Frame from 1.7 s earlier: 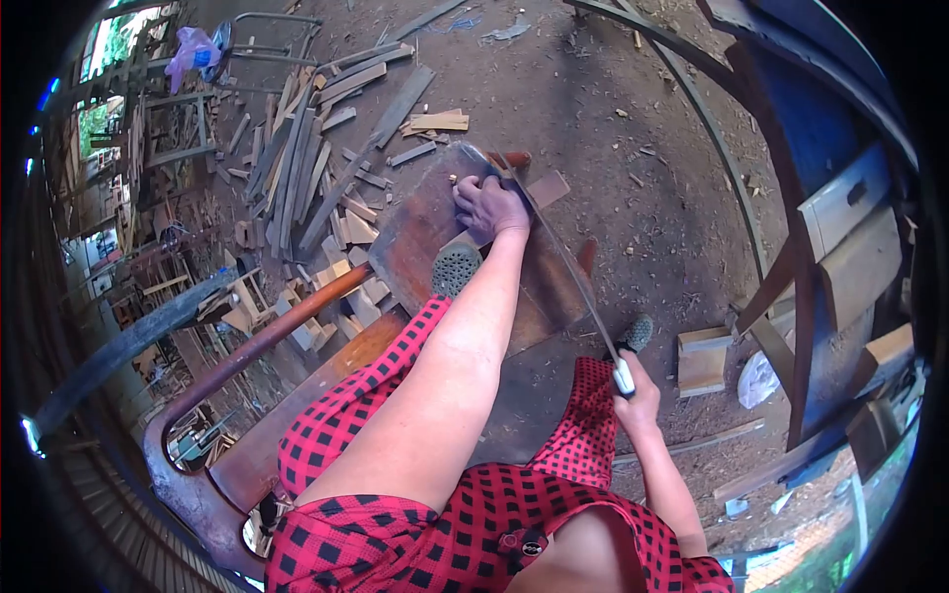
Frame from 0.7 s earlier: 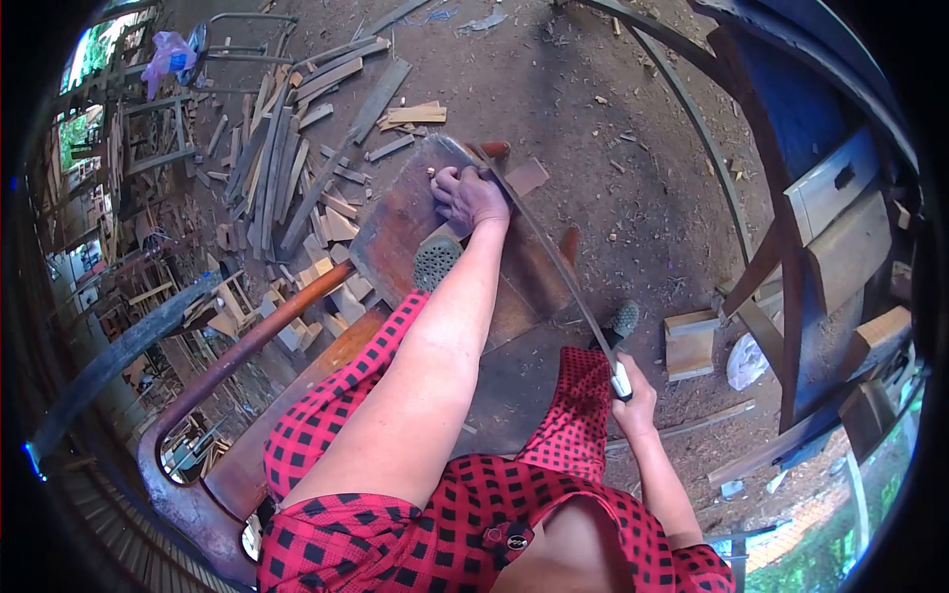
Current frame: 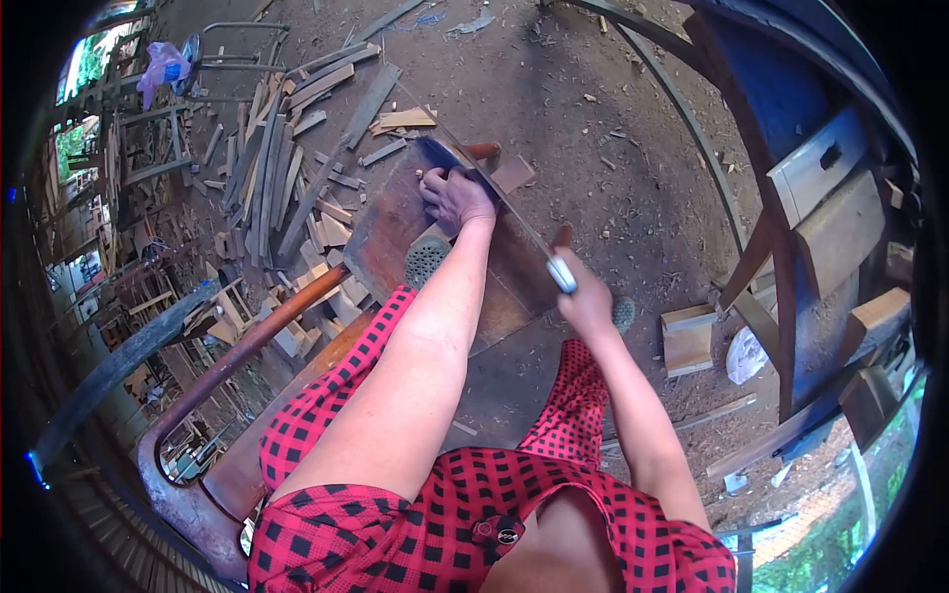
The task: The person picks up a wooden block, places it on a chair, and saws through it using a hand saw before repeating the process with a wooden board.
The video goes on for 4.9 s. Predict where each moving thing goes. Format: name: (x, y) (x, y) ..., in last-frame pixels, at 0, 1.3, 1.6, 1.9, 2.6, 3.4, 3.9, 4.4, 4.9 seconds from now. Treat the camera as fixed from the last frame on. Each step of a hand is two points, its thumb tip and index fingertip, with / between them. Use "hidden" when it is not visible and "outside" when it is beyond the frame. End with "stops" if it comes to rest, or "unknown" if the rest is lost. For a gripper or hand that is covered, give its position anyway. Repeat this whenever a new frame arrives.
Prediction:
hand saw with white and black handle: (492, 188) (552, 262) (530, 229) (491, 183) (483, 174) (481, 162) (536, 253) (524, 228) (552, 285)
right hand: (570, 302)/(567, 262) (606, 354)/(607, 317) (592, 331)/(590, 293) (569, 293)/(565, 250) (544, 296)/(545, 250) (541, 308)/(552, 256) (582, 371)/(592, 326) (578, 337)/(577, 295) (594, 387)/(599, 354)

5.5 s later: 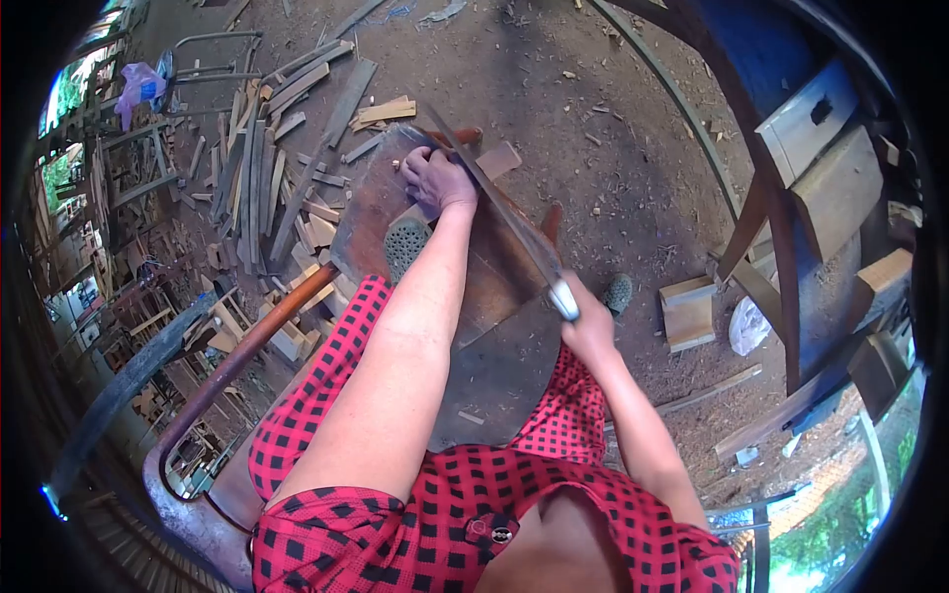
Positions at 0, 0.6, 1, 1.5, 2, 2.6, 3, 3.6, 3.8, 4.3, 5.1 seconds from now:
hand saw with white and black handle: (504, 209) (480, 176) (522, 233) (531, 247) (513, 218) (479, 175) (493, 192) (470, 166) (545, 271) (547, 279) (487, 184)
right hand: (573, 323)/(571, 281) (559, 290)/(555, 245) (582, 339)/(580, 298) (584, 344)/(586, 307) (577, 328)/(575, 285) (568, 288)/(560, 251) (568, 306)/(562, 264) (550, 280)/(544, 232) (598, 372)/(599, 336) (601, 383)/(602, 348) (562, 306)/(560, 266)

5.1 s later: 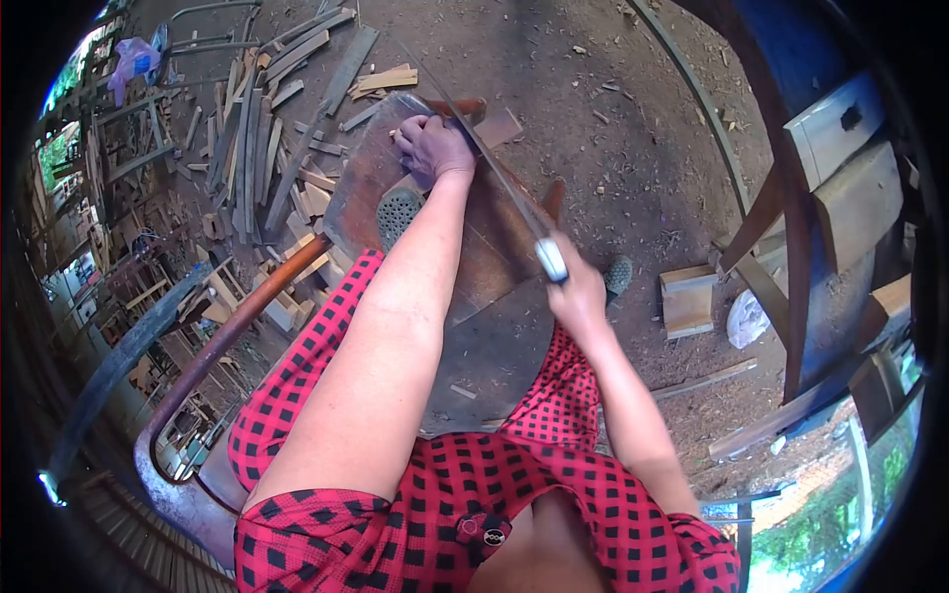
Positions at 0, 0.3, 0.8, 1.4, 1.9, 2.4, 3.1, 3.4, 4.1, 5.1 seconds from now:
hand saw with white and black handle: (488, 157) (501, 172) (497, 169) (500, 172) (499, 173) (500, 174) (536, 240) (492, 167) (537, 257) (524, 214)
right hand: (562, 290)/(562, 248) (570, 302)/(568, 259) (567, 287)/(565, 244) (577, 292)/(576, 250) (572, 293)/(572, 251) (572, 297)/(573, 254) (592, 349)/(596, 310) (555, 286)/(561, 241) (590, 370)/(594, 349) (586, 324)/(589, 298)

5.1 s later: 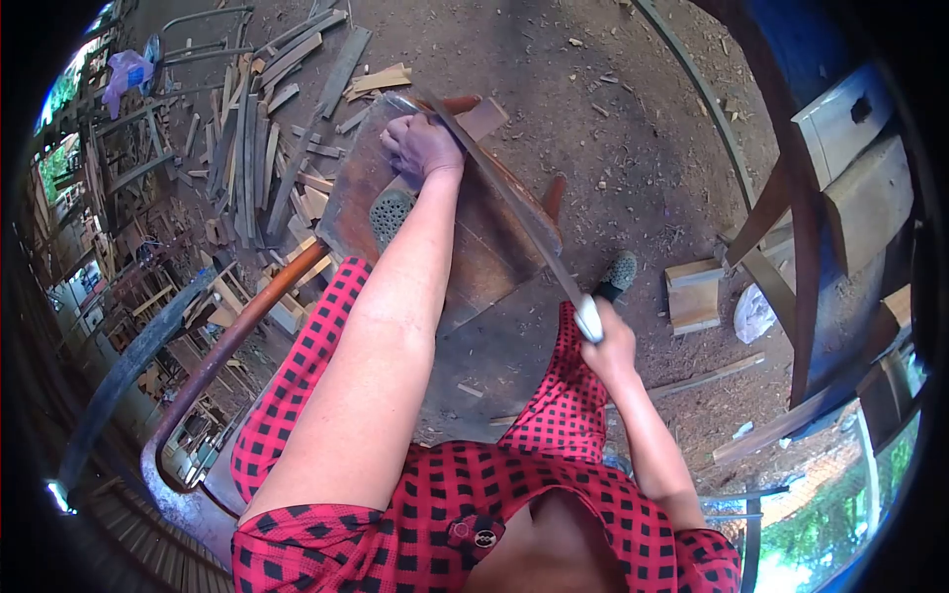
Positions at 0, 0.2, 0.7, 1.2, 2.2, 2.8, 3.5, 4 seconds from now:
hand saw with white and black handle: (520, 215) (475, 154) (479, 160) (501, 191) (510, 204) (530, 243) (472, 148) (466, 145)
right hand: (586, 327)/(589, 301) (563, 278)/(560, 250) (563, 287)/(561, 257) (571, 308)/(572, 277) (582, 318)/(583, 293) (594, 345)/(593, 320) (558, 266)/(556, 237) (556, 269)/(556, 239)

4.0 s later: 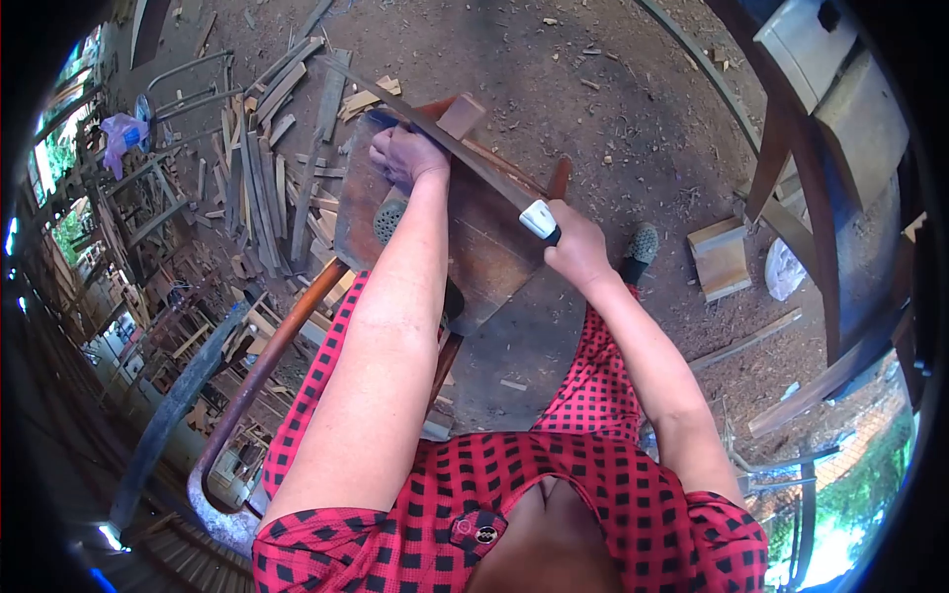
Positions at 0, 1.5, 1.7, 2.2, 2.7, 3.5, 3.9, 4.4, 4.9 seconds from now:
hand saw with white and black handle: (449, 145) (454, 147) (518, 208) (493, 188) (489, 183) (488, 177) (532, 224) (464, 159) (513, 222)
right hand: (561, 252)/(556, 222) (560, 249)/(557, 219) (598, 310)/(598, 279) (590, 297)/(589, 271) (584, 290)/(580, 257) (587, 281)/(581, 252) (614, 323)/(611, 292) (540, 262)/(547, 231) (592, 327)/(592, 302)

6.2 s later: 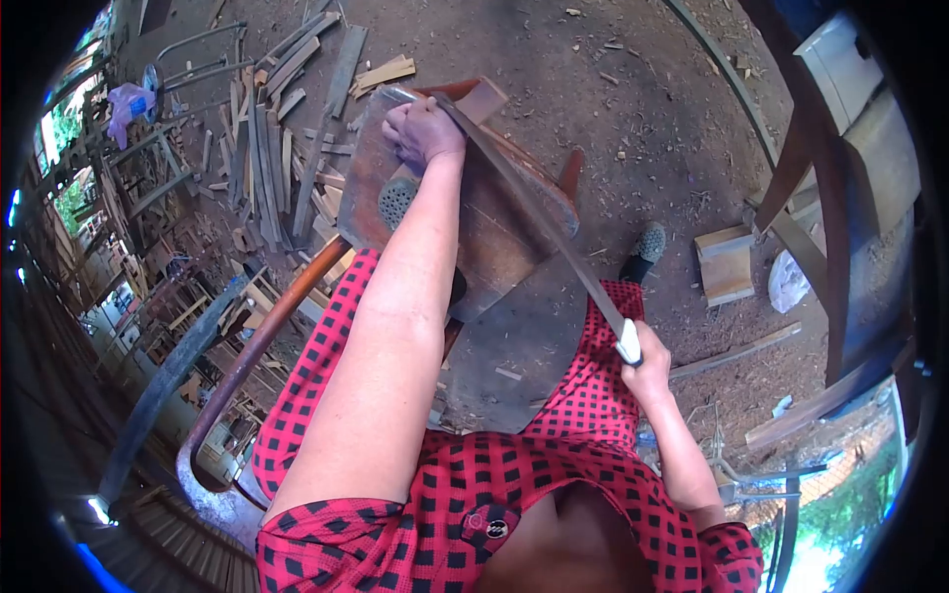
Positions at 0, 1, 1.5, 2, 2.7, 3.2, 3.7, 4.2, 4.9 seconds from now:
hand saw with white and black handle: (555, 231) (550, 227) (552, 226) (522, 190) (530, 192) (533, 196) (532, 198) (545, 213) (475, 136)
right hand: (622, 339)/(624, 310) (621, 333)/(623, 308) (621, 333)/(623, 306) (608, 303)/(606, 277) (609, 306)/(610, 276) (613, 310)/(615, 280) (624, 316)/(625, 287) (625, 327)/(627, 299) (573, 250)/(573, 221)

